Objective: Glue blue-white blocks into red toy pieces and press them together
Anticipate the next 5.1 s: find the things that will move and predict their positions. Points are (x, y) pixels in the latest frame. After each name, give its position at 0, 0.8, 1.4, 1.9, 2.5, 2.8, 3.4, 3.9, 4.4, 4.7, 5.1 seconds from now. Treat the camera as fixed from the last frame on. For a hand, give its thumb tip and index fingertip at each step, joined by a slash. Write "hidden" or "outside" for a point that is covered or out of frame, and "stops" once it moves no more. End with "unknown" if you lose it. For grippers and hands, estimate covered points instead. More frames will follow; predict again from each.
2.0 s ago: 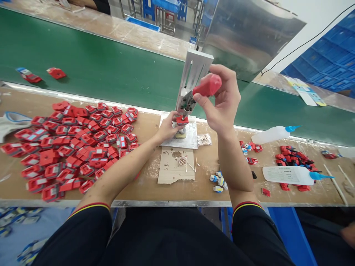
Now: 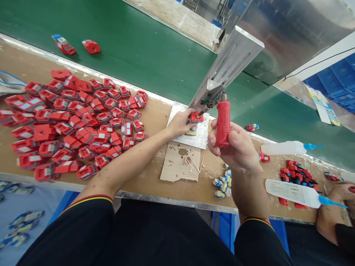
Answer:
red press lever handle: (223, 124) (219, 127) (208, 126) (204, 121) stops
red toy piece: (141, 98) (141, 98) (141, 98) (141, 98) (142, 96) (149, 104) (144, 105) (164, 133) (171, 142) stops
left hand: (194, 125)/(198, 113) (194, 125)/(199, 116) (193, 126)/(198, 117) (193, 125)/(198, 117) (145, 99)/(141, 91) (149, 110)/(150, 103) (154, 110)/(151, 105) (160, 121)/(168, 129) (176, 149)/(172, 135) (177, 150)/(175, 135) (171, 138)/(172, 136)
right hand: (232, 132)/(211, 127) (220, 139)/(207, 133) (196, 141)/(195, 137) (191, 131)/(190, 124) (209, 167)/(206, 167) (209, 162)/(205, 163) (209, 160)/(207, 159) (189, 161)/(186, 164) (197, 157)/(199, 160) (199, 157)/(201, 160) (199, 157)/(203, 159)

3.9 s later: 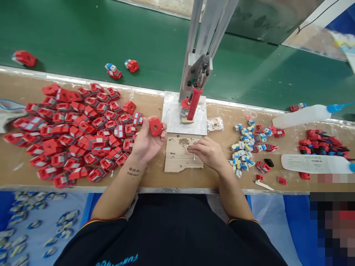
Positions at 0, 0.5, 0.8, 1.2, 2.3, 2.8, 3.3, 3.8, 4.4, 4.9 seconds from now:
red toy piece: (155, 126) (162, 132) (166, 132) (163, 132) (168, 141) (169, 144) (169, 143) (168, 143) (168, 140) (168, 136)
thin wooden glue stick: (194, 154) (198, 151) (199, 151) (199, 151) (194, 139) (183, 142) (183, 142) (185, 141) (198, 141) (192, 146)
left hand: (146, 114)/(160, 121) (172, 140)/(166, 127) (173, 141)/(169, 126) (163, 130)/(167, 127) (182, 149)/(176, 137) (185, 152)/(180, 139) (185, 152)/(180, 140) (184, 151)/(180, 139) (183, 149)/(177, 138) (180, 146)/(173, 134)
right hand: (189, 149)/(188, 153) (197, 144)/(200, 147) (199, 144)/(202, 147) (199, 144)/(204, 145) (201, 139)/(208, 141) (189, 141)/(196, 143) (187, 141)/(194, 144) (191, 141)/(196, 144) (201, 141)/(206, 145) (193, 145)/(195, 149)

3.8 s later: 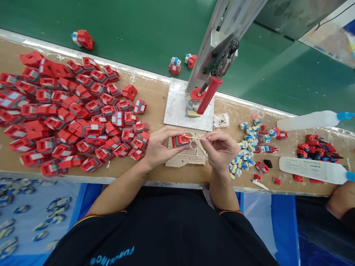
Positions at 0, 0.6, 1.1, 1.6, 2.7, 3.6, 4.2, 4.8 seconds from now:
red toy piece: (181, 140) (179, 137) (177, 132) (183, 138) (182, 137) (182, 138) (181, 138) (179, 136)
thin wooden glue stick: (193, 137) (206, 138) (196, 142) (197, 141) (195, 140) (193, 143) (196, 142) (197, 145)
left hand: (190, 147)/(186, 134) (189, 145)/(183, 133) (186, 141)/(179, 128) (188, 144)/(188, 134) (186, 140)/(188, 133) (185, 140)/(188, 135) (185, 140)/(187, 134) (184, 141)/(182, 131)
right hand: (200, 138)/(205, 141) (211, 139)/(214, 143) (197, 141)/(199, 145) (205, 140)/(210, 143) (199, 139)/(203, 143) (197, 144)/(200, 150) (198, 142)/(201, 148) (196, 148)/(195, 152)

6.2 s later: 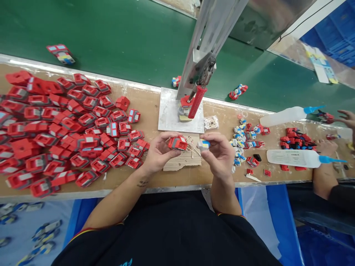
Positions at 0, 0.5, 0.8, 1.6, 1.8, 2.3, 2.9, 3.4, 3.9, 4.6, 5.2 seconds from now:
red press lever handle: (196, 102) (196, 102) (196, 102) (196, 102) (196, 102) (196, 102) (196, 102) (196, 102) (196, 102) outside outside
red toy with blue-white block: (185, 103) (185, 103) (185, 103) (185, 103) (185, 103) (185, 103) (185, 103) (185, 103) (185, 103) (190, 100) (177, 143)
red toy piece: (178, 143) (178, 146) (179, 149) (178, 150) (182, 155) (188, 172) (175, 147) (146, 115) (146, 115) hidden hidden
blue-white block: (204, 145) (188, 148) (188, 149) (180, 142) (183, 144) (189, 159) (177, 137) (152, 114) (151, 113) hidden hidden
left hand: (182, 153)/(177, 137) (182, 152)/(180, 143) (180, 150)/(184, 147) (181, 161)/(176, 139) (182, 173)/(181, 138) (187, 188)/(194, 154) (177, 152)/(172, 135) (151, 118)/(145, 117) (155, 116)/(148, 113) (188, 106)/(190, 96) (178, 125)/(176, 118)
right hand: (201, 150)/(202, 139) (180, 151)/(185, 146) (180, 155)/(186, 147) (176, 153)/(179, 133) (177, 156)/(180, 136) (178, 178)/(191, 164) (184, 150)/(182, 134) (204, 146)/(204, 138) (204, 138)/(203, 130) unknown

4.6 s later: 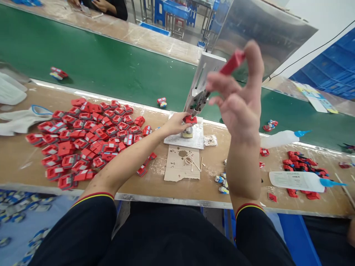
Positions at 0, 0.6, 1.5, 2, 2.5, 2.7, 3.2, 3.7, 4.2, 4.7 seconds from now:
red press lever handle: (229, 68) (226, 53) (226, 53) (226, 53) (226, 53) (226, 53) (226, 53) (226, 53) (224, 64) (228, 76)
red toy with blue-white block: (190, 120) (172, 136) (193, 144) (227, 112) (259, 127) stops
red toy piece: hidden hidden (163, 132) (156, 131) (158, 131) (157, 124) (189, 134) (183, 122) (190, 122) (185, 119)
blue-white block: hidden hidden (163, 128) (160, 130) (161, 129) (157, 120) (188, 142) (182, 127) (189, 128) (184, 125)
left hand: (191, 125)/(192, 118) (179, 136)/(179, 132) (178, 145)/(184, 135) (156, 135)/(156, 132) (160, 133)/(157, 133) (158, 126)/(157, 122) (183, 146)/(187, 126) (185, 129)/(180, 119) (189, 128)/(187, 119) (187, 125)/(183, 116)
right hand: (224, 102)/(235, 50) (181, 151)/(183, 123) (191, 155)/(200, 133) (217, 112)/(217, 114) (227, 108)/(227, 105) (233, 104)/(231, 98) (183, 150)/(184, 128) (206, 114)/(217, 98) (212, 67)/(226, 36) (212, 80)/(220, 57)

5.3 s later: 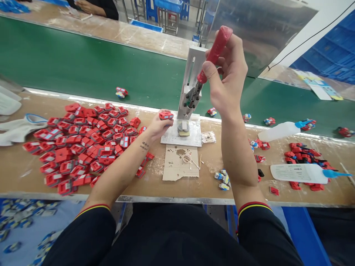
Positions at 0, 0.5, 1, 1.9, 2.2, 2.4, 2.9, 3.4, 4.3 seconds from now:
red press lever handle: (215, 53) (216, 55) (213, 44) (213, 44) (213, 44) (213, 44) (213, 44) (213, 72) (199, 120)
red toy piece: (166, 115) (172, 118) (171, 132) (172, 140) (171, 137) (173, 133) (179, 120) (185, 118) (185, 118)
blue-white block: hidden hidden (170, 140) (167, 149) (170, 146) (173, 148) (180, 127) (185, 125) (185, 125)
left hand: (174, 123)/(168, 113) (181, 126)/(173, 121) (167, 114)/(176, 129) (157, 117)/(172, 125) (161, 115)/(175, 126) (178, 132)/(178, 128) (181, 128)/(178, 117) (186, 126)/(183, 116) (186, 127)/(184, 116)
right hand: (199, 59)/(214, 8) (204, 60)/(210, 28) unknown

